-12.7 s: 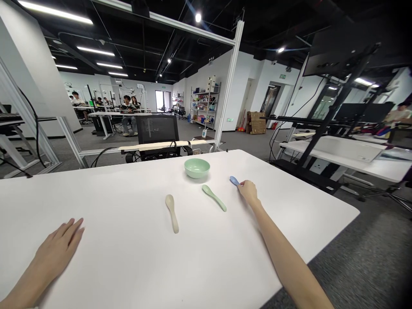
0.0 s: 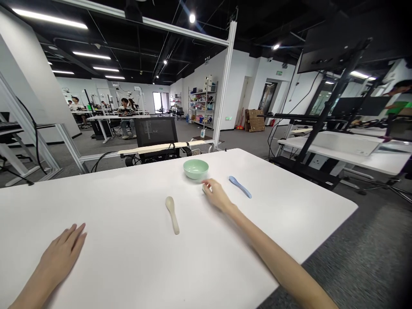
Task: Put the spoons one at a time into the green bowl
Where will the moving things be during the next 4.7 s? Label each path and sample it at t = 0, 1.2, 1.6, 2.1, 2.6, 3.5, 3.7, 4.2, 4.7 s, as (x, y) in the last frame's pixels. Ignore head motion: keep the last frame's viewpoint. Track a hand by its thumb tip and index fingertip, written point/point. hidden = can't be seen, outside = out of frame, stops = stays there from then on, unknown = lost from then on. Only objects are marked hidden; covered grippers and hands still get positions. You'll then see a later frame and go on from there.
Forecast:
beige spoon: (173, 215) hidden (198, 170) (199, 172) (199, 172) (202, 157) (211, 172) (207, 197) (190, 203)
green spoon: hidden (214, 197) (214, 197) (214, 197) (214, 197) (214, 197) (214, 197) (202, 202) (181, 207)
right hand: (204, 187)/(200, 185) (195, 168)/(197, 172) (198, 166)/(198, 170) (216, 183)/(212, 179) (216, 183)/(212, 181) (202, 163)/(198, 160) (209, 177)/(207, 179) (202, 203)/(202, 205) (183, 214)/(186, 215)

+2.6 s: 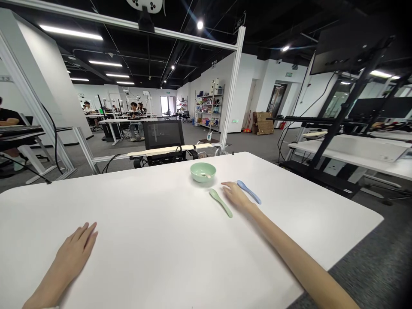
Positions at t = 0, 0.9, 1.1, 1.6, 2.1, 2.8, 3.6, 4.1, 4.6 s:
beige spoon: (207, 176) (209, 161) (219, 176) (215, 201) (197, 207) (220, 201) stops
green spoon: (221, 203) (221, 203) (221, 203) (210, 206) (188, 211) (190, 217) stops
left hand: (92, 235)/(93, 225) (94, 235)/(94, 225) (94, 234)/(95, 224) (160, 228)/(165, 215) (204, 237)/(196, 205) (200, 230)/(197, 212) stops
right hand: (224, 187)/(219, 184) (210, 166)/(206, 163) (217, 181)/(214, 183) (209, 207)/(209, 209) (190, 217)/(193, 219) (220, 202)/(217, 198) (220, 201)/(216, 201) stops

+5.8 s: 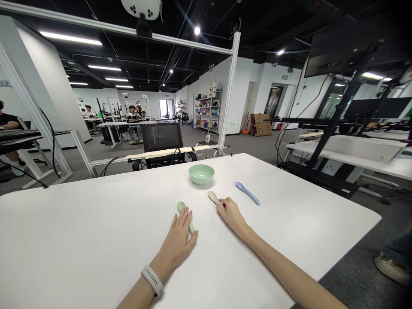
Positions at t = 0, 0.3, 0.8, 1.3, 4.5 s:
left hand: (196, 231)/(195, 210) (197, 231)/(194, 210) (113, 229)/(113, 215) (74, 260)/(81, 244) (75, 258)/(83, 243)
right hand: (218, 203)/(216, 204) (218, 200)/(217, 200) (226, 190)/(220, 186) (223, 194)/(218, 191) (225, 195)/(221, 190)

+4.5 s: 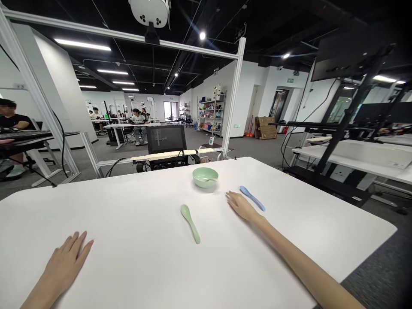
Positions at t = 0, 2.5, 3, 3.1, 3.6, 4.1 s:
beige spoon: (209, 179) (221, 208) (224, 209) stops
blue spoon: (252, 197) (252, 197) (252, 197) (252, 197) (252, 197) (193, 209)
right hand: (229, 199)/(224, 194) (225, 211)/(223, 213) (226, 209)/(224, 214) (225, 209)/(223, 213) (255, 198)/(258, 197) (195, 219)/(194, 219)

